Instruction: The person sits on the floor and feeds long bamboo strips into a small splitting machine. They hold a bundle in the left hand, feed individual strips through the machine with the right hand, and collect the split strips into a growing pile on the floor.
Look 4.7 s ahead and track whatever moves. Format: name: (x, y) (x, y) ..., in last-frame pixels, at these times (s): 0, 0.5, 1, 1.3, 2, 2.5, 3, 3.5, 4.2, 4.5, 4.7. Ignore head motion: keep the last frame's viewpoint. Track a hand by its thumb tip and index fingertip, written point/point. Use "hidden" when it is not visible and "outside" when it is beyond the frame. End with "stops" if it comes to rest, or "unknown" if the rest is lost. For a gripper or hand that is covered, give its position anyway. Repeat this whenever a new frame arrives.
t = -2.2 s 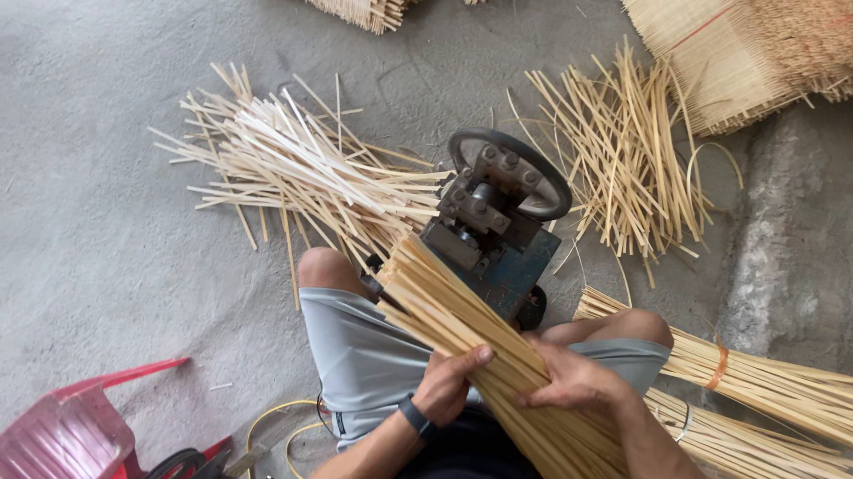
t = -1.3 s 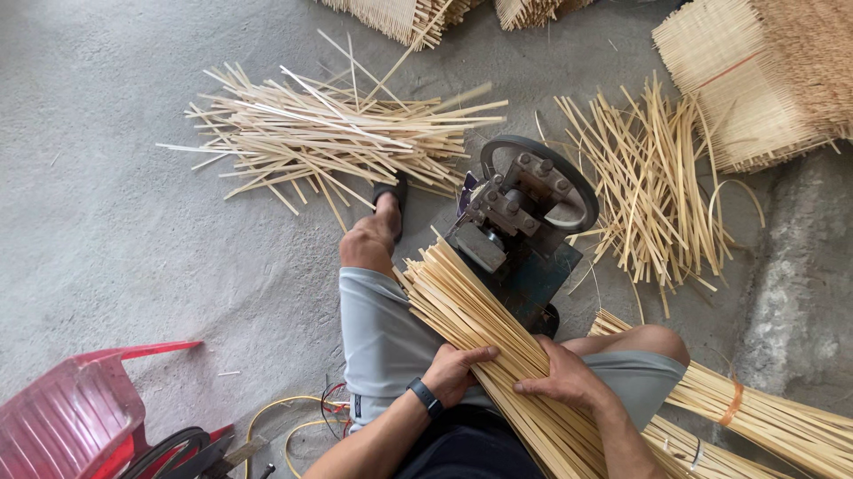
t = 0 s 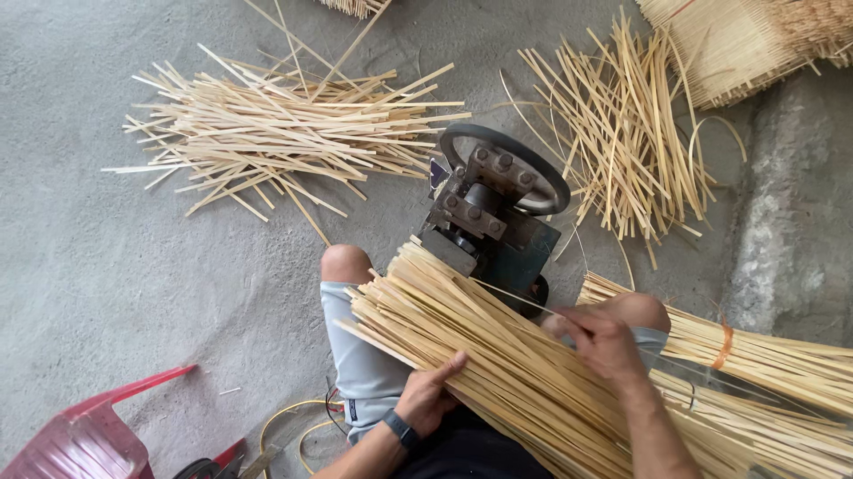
large bundle of long bamboo strips: (522, 379) (543, 375) stops
single bamboo strip: (586, 323) (654, 329) (506, 245) (342, 150) hidden hidden hidden hidden hidden hidden hidden
single bamboo strip: hidden hidden hidden hidden (661, 332) (570, 280) (550, 211) hidden hidden hidden hidden
single bamboo strip: hidden hidden hidden hidden hidden hidden hidden (660, 359) (500, 236) (305, 90) (294, 96)
left hand: (459, 355)/(465, 356) (394, 259)/(389, 246) (417, 167)/(414, 165) (406, 181)/(403, 182) (403, 180)/(406, 183) (403, 163)/(401, 156) (406, 162)/(428, 160) (294, 142)/(316, 129) (410, 161)/(421, 158) (399, 156)/(412, 154) (382, 151)/(399, 151)
right hand: (556, 320)/(552, 312) (637, 322)/(649, 320) (584, 295)/(593, 289) (541, 341)/(545, 333) (659, 335)/(665, 332) (593, 295)/(599, 293) (521, 339)/(525, 337) (587, 305)/(585, 310) (555, 269)/(557, 270) (520, 331)/(526, 325) (527, 332)/(530, 332)

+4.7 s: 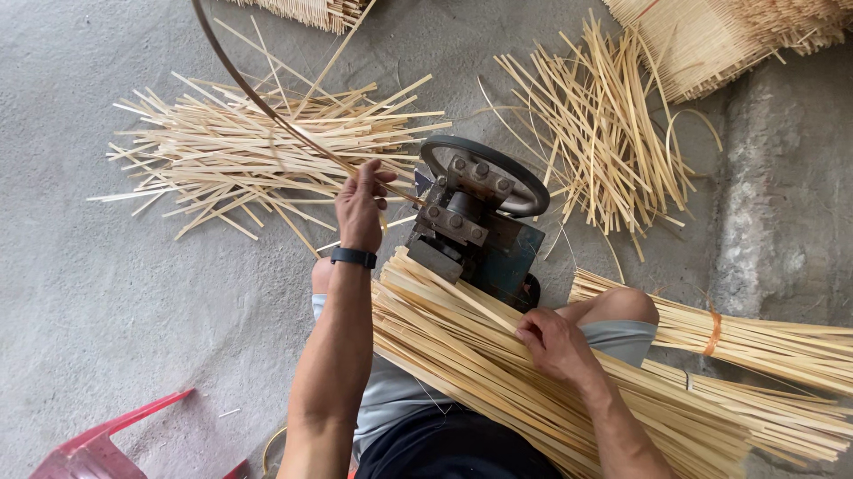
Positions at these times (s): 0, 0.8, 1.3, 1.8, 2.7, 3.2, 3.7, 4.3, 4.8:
handful of thin split strips: hidden (331, 189) (351, 186) (347, 188) (367, 188) (364, 179) (334, 176) (364, 180) (344, 172)
single bamboo strip: (546, 341) (599, 296) (380, 184) hidden hidden hidden hidden hidden hidden
single bamboo strip: hidden hidden hidden (614, 319) (588, 288) (271, 106) hidden hidden hidden
single bamboo strip: hidden hidden hidden hidden hidden hidden (654, 322) (561, 277) hidden
left hand: (364, 164)/(381, 163) (348, 171)/(358, 179) (370, 170)/(375, 175) (362, 174)/(371, 178) (395, 180)/(395, 183) (382, 170)/(394, 172) (338, 168)/(355, 168) (387, 173)/(393, 177) (361, 171)/(375, 168)
right hand: (520, 332)/(523, 332) (556, 281)/(561, 270) (531, 325)/(535, 326) (599, 322)/(593, 316) (572, 287)/(579, 277) (537, 335)/(541, 334) (627, 307)/(629, 305) (563, 298)/(576, 289) (546, 359)/(550, 347)

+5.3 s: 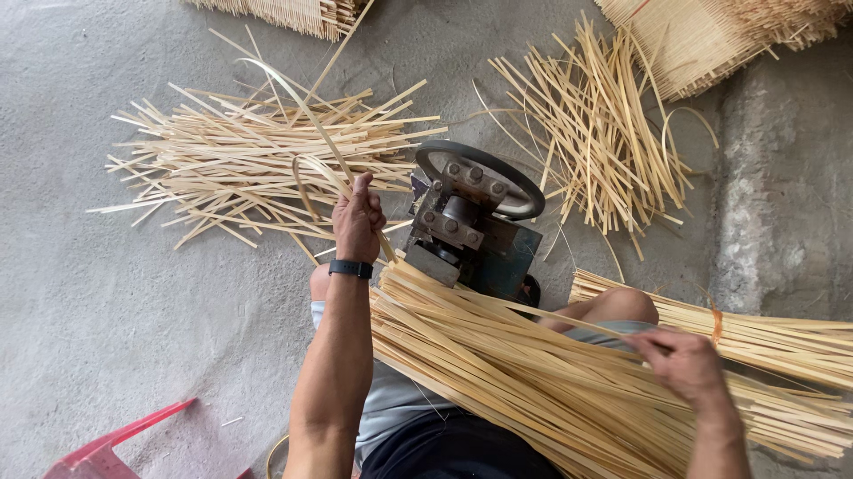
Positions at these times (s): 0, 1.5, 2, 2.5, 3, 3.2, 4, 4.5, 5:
handful of thin split strips: (344, 184) (330, 182) (334, 186) (349, 188) (351, 186) (349, 185) (360, 187) (358, 182) (325, 175)
single bamboo strip: (633, 341) (204, 110) hidden hidden hidden hidden hidden hidden hidden
single bamboo strip: hidden hidden (665, 321) (519, 255) hidden hidden hidden hidden hidden
single bamboo strip: hidden hidden hidden hidden (581, 331) (584, 331) (582, 292) (256, 109) hidden
single bamboo strip: hidden hidden hidden hidden hidden hidden hidden (573, 324) (667, 326)
left hand: (358, 180)/(369, 177) (339, 169)/(359, 168) (340, 177)/(358, 181) (368, 180)/(372, 193) (370, 181)/(372, 193) (369, 179)/(373, 192) (398, 185)/(395, 185) (382, 176)/(390, 181) (330, 175)/(352, 176)
right hand: (628, 347)/(630, 350) (568, 344)/(573, 342) (659, 327)/(669, 320) (529, 326)/(535, 306) (568, 334)/(572, 334) (575, 349)/(579, 340) (584, 303)/(589, 292) (555, 321)/(558, 316) (671, 329)/(677, 328)

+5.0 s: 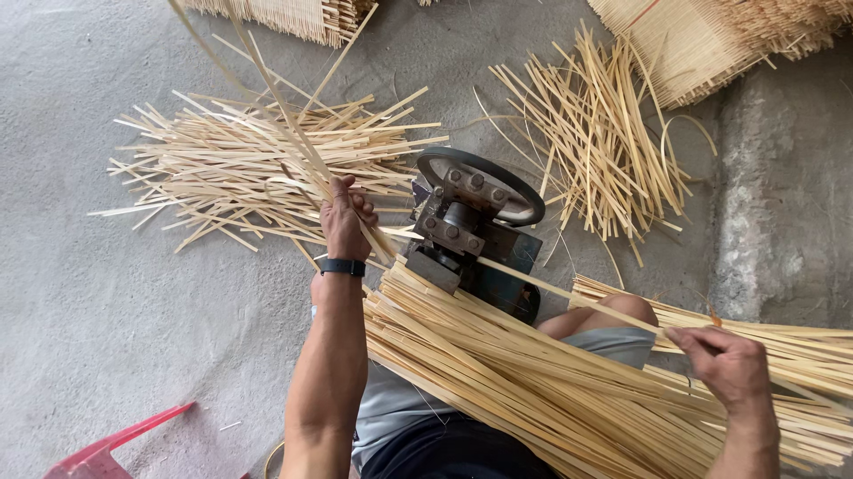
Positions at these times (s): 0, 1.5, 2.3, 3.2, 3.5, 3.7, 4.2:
handful of thin split strips: (327, 180) (354, 189) (352, 194) (356, 193) (361, 191) (359, 192) (355, 193)
single bamboo strip: hidden hidden hidden (658, 320) (635, 319) (523, 267) hidden
left hand: (332, 180)/(353, 181) (377, 186)/(381, 195) (378, 193)/(380, 200) (382, 192)/(386, 197) (386, 191)/(390, 193) (385, 193)/(387, 198) (380, 196)/(383, 200)
right hand: (670, 336)/(676, 335) (607, 307)/(608, 297) (543, 337)/(544, 334) (632, 312)/(639, 305) (592, 307)/(601, 300) (534, 306)/(537, 295) (585, 318)/(587, 311)

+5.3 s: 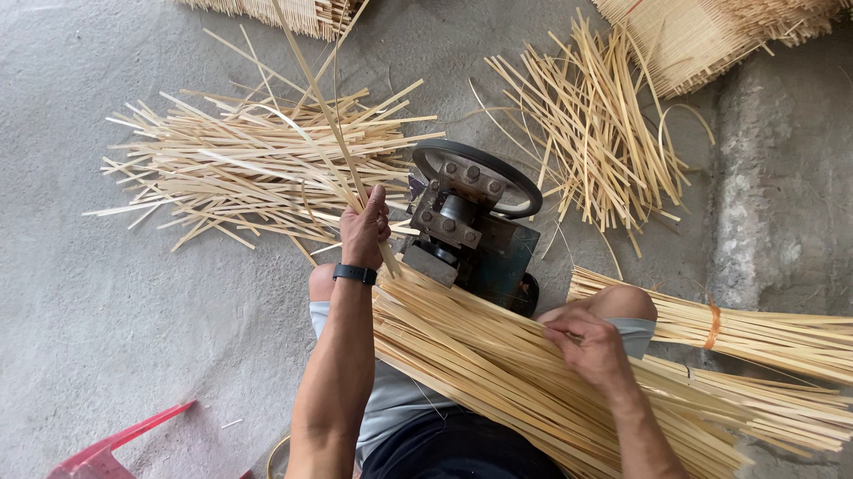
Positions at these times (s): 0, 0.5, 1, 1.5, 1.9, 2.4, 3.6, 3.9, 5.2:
handful of thin split strips: (352, 188) (352, 186) (350, 184) (336, 178) (338, 177) (332, 183) (337, 186) (339, 184) (343, 182)
single bamboo strip: (566, 334) (635, 308) (550, 274) hidden hidden hidden hidden hidden hidden
single bamboo strip: hidden hidden hidden (645, 321) (644, 310) (806, 297) hidden hidden hidden
single bamboo strip: hidden hidden hidden hidden hidden hidden (661, 311) (641, 304) hidden
left hand: (378, 187)/(382, 194) (379, 187)/(383, 190) (375, 179)/(382, 188) (357, 184)/(367, 176) (364, 184)/(373, 186) (358, 189)/(363, 191) (367, 199)/(372, 196) (370, 197)/(373, 194) (375, 196)/(378, 193)
right hand: (544, 334)/(544, 330) (616, 311)/(624, 300) (562, 296)/(575, 277) (620, 323)/(623, 318) (616, 306)/(624, 301) (794, 287)/(782, 287) (654, 308)/(660, 303) (627, 303)/(633, 299) (629, 339)/(631, 337)

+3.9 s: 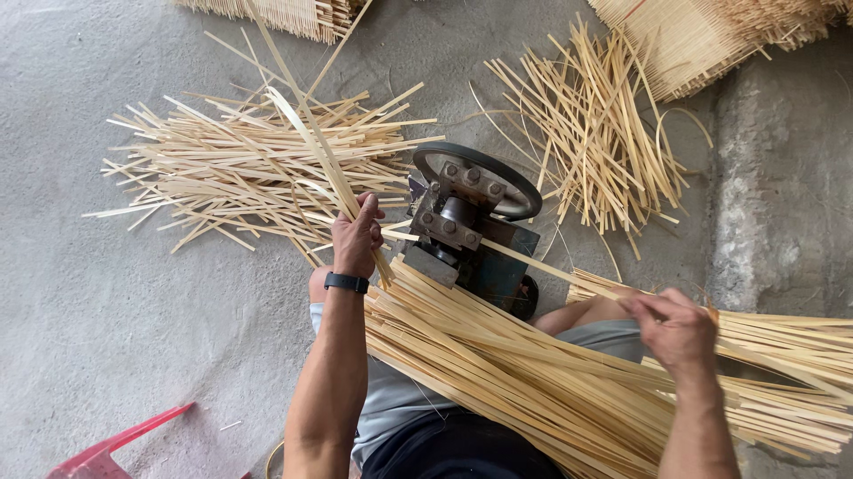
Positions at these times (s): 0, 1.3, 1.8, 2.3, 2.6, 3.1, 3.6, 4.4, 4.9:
single bamboo strip: hidden (638, 338) (642, 322) (637, 360) (646, 325) (578, 288) hidden hidden hidden
single bamboo strip: hidden hidden hidden hidden hidden hidden (605, 341) (522, 261) hidden
right hand: (626, 305)/(632, 301) (629, 341)/(630, 339) (627, 320)/(632, 313) (623, 359)/(626, 358) (634, 324)/(638, 317) (584, 302)/(588, 292) (576, 333)/(576, 336) (536, 294)/(542, 280) (571, 340)/(570, 337)

